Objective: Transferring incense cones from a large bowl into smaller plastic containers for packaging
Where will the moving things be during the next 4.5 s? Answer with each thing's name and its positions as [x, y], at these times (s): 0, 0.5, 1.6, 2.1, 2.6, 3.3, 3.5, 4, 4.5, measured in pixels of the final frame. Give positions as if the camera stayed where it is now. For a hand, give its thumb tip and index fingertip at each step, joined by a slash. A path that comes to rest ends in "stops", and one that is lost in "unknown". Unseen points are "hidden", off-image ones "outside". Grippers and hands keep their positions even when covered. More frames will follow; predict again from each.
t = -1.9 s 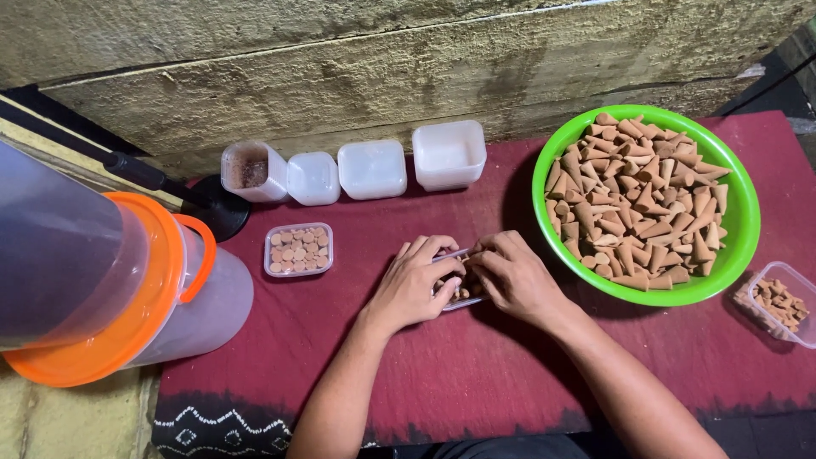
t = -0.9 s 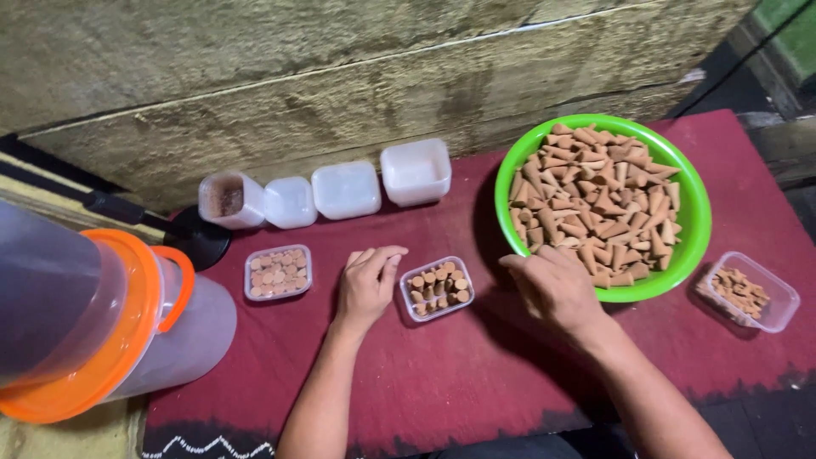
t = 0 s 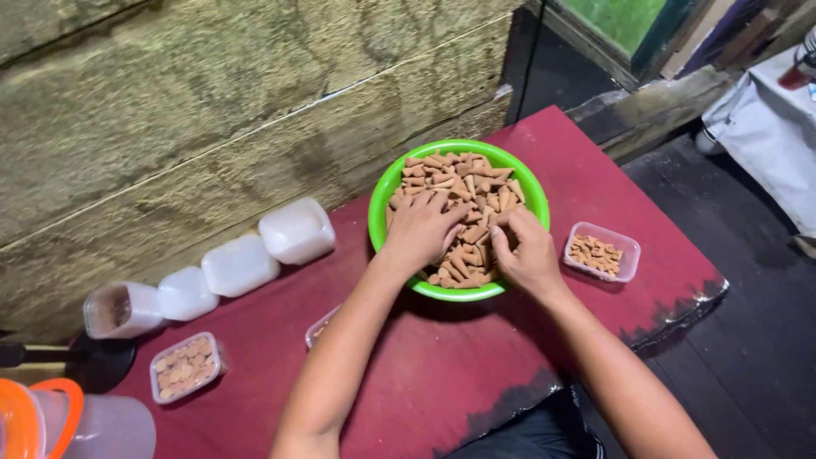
left hand: [463, 226]/[462, 215] [428, 235]/[433, 224] [314, 349]/[313, 340] [328, 356]/[323, 358] [327, 355]/[326, 353] [320, 358]/[323, 352] stops
right hand: [493, 228]/[490, 228] [486, 226]/[482, 213] [361, 330]/[347, 316] [342, 344]/[338, 337] [347, 338]/[352, 335] [360, 335]/[349, 338] [353, 336]/[348, 338] [349, 342]/[352, 341] [345, 338]/[353, 338]

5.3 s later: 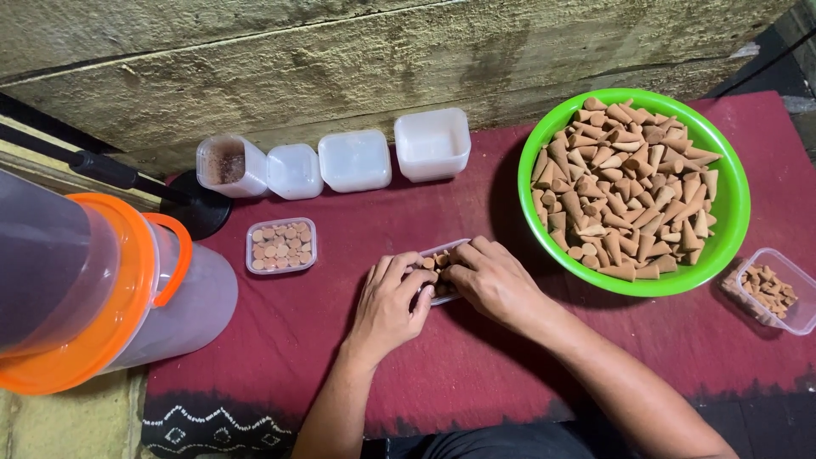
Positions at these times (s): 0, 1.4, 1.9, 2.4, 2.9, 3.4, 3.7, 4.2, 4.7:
brown incense cone: hidden hidden hidden hidden hidden [608, 219] [498, 251] [439, 263] hidden
left hand: [429, 289]/[432, 284] [461, 257]/[487, 257] [608, 225]/[611, 193] [608, 177]/[618, 159] [619, 201]/[623, 198] [610, 228]/[614, 213] [495, 259]/[499, 245] [439, 280]/[440, 267] [438, 291]/[442, 276]
right hand: [451, 274]/[460, 280] [687, 220]/[673, 211] [689, 221]/[677, 215] [706, 221]/[693, 213] [700, 219]/[689, 213] [694, 216]/[688, 206] [556, 278]/[546, 253] [473, 273]/[477, 253] [459, 279]/[462, 270]

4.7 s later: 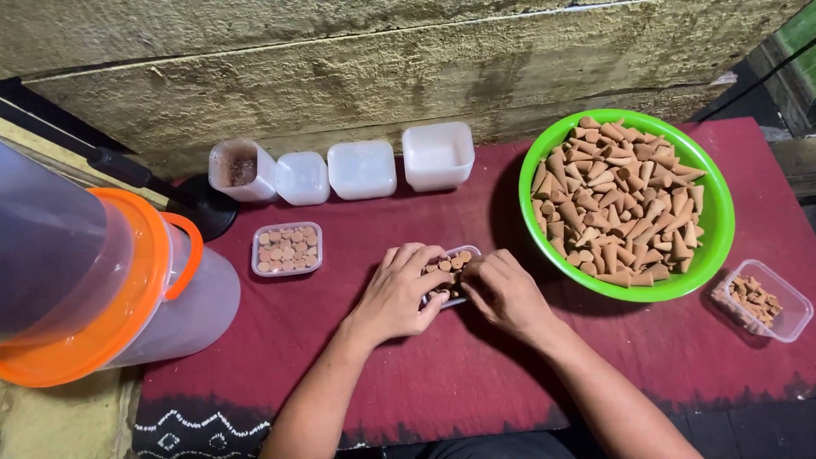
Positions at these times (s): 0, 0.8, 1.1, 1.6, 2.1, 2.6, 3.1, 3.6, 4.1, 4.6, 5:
left hand: [443, 297]/[446, 282] [442, 284]/[448, 274] [431, 272]/[436, 269] [408, 261]/[435, 256] [496, 217]/[507, 237] [628, 238]/[638, 219] [637, 212]/[645, 191] [576, 186]/[601, 158] [657, 221]/[670, 205] [708, 198]/[694, 195] [663, 186]/[662, 184]
right hand: [463, 285]/[466, 276] [479, 279]/[474, 272] [484, 284]/[497, 294] [504, 273]/[489, 266] [684, 264]/[669, 253] [696, 223]/[683, 211] [667, 221]/[687, 224] [671, 219]/[685, 217] [744, 215]/[757, 214] [741, 218]/[752, 216] [722, 211]/[733, 209]

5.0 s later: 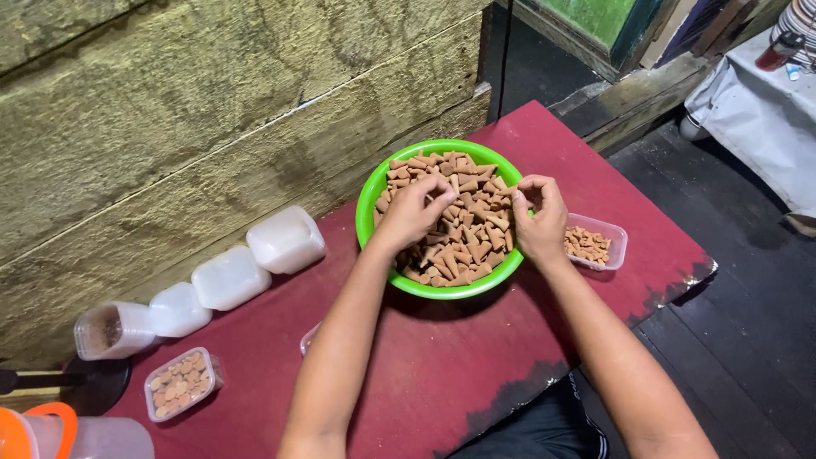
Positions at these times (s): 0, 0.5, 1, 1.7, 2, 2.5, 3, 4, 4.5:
brown incense cone: hidden [335, 310] [317, 367] [324, 363] [323, 365] [330, 360] hidden hidden hidden
left hand: [453, 195]/[455, 193] [327, 319]/[324, 299] [322, 374]/[319, 371] [328, 375]/[325, 370] [318, 374]/[318, 379] [341, 373]/[326, 391] [443, 298]/[435, 295] [429, 219]/[421, 218] [418, 215]/[416, 215]
right hand: [518, 190]/[524, 186] [478, 220]/[479, 211] [343, 357]/[336, 352] [339, 366]/[333, 360] [354, 362]/[341, 356] [454, 292]/[446, 286] [494, 225]/[490, 223] [505, 227]/[495, 220] [436, 271]/[443, 261]

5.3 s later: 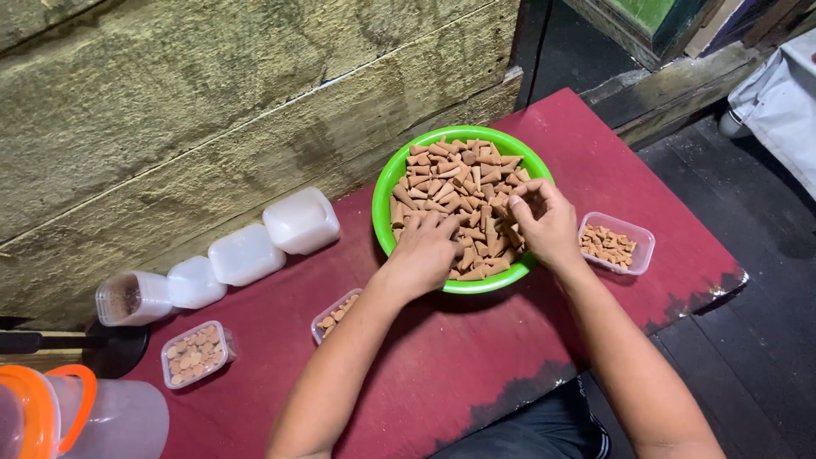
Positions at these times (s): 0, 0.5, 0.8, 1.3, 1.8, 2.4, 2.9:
brown incense cone: [516, 199] [517, 191] [508, 193] [395, 275] [378, 302] [359, 330] [359, 330]
brown incense cone: hidden [436, 221] [371, 249] [335, 311] [321, 321] hidden hidden
left hand: [453, 261]/[453, 262] [434, 230]/[449, 204] [377, 260]/[379, 237] [340, 322]/[337, 301] [326, 333]/[323, 313] [333, 336]/[332, 321] [335, 340]/[339, 333]
right hand: [516, 200]/[517, 192] [523, 195]/[522, 178] [518, 193]/[511, 178] [404, 270]/[395, 255] [360, 335]/[360, 333] [362, 341]/[361, 335] [370, 338]/[360, 331]

